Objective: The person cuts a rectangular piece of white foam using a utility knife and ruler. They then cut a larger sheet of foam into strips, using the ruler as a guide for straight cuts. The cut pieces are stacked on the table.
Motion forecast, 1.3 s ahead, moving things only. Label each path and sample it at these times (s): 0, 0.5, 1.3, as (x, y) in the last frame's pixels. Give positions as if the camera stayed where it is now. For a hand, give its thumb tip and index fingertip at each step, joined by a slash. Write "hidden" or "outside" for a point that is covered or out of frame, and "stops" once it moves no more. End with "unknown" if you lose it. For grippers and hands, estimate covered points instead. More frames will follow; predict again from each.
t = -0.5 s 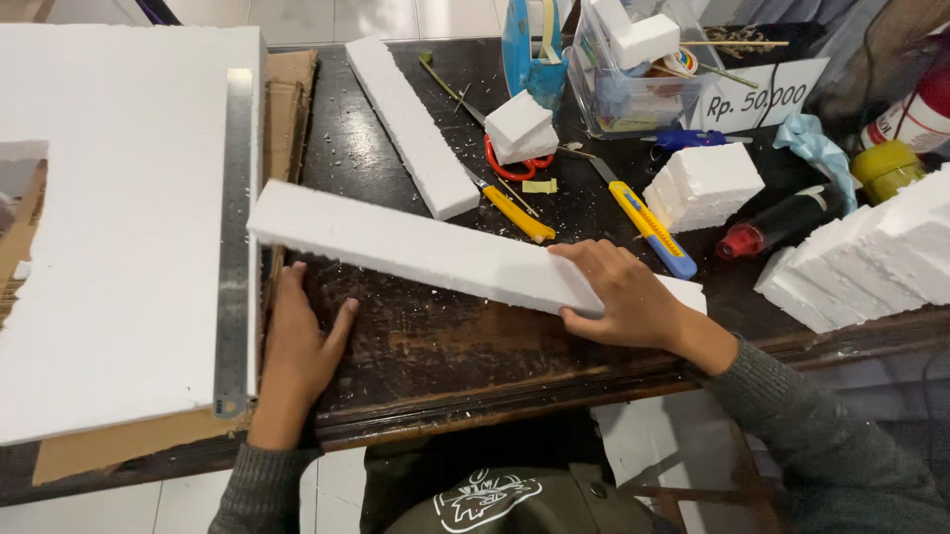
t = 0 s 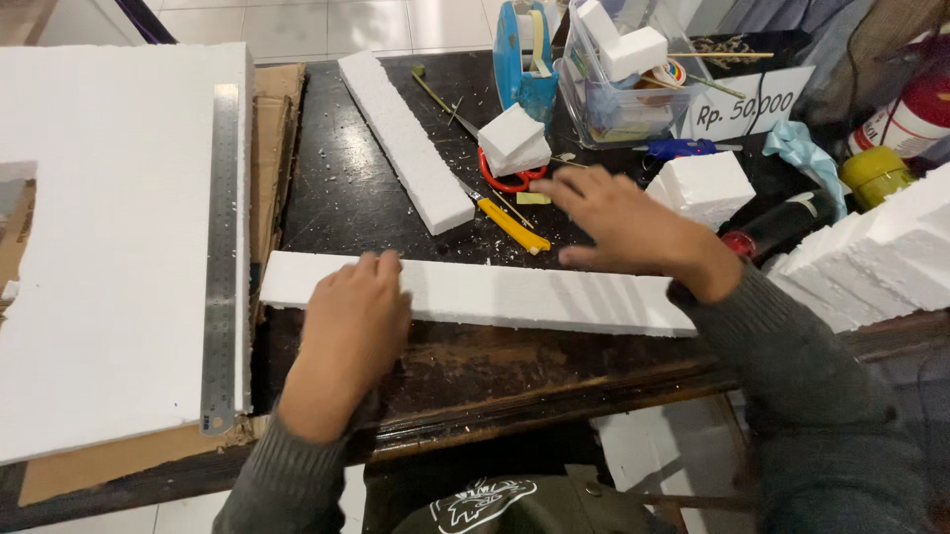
shorter white foam strip: (405, 141) (406, 141) (480, 229)
small white foam block: (511, 132) (509, 139) (631, 253)
left hand: (407, 303)/(392, 279) (402, 193)/(444, 165) (549, 285)/(565, 218)
right hand: (565, 261)/(537, 186) (520, 168)/(504, 117) (604, 290)/(610, 221)

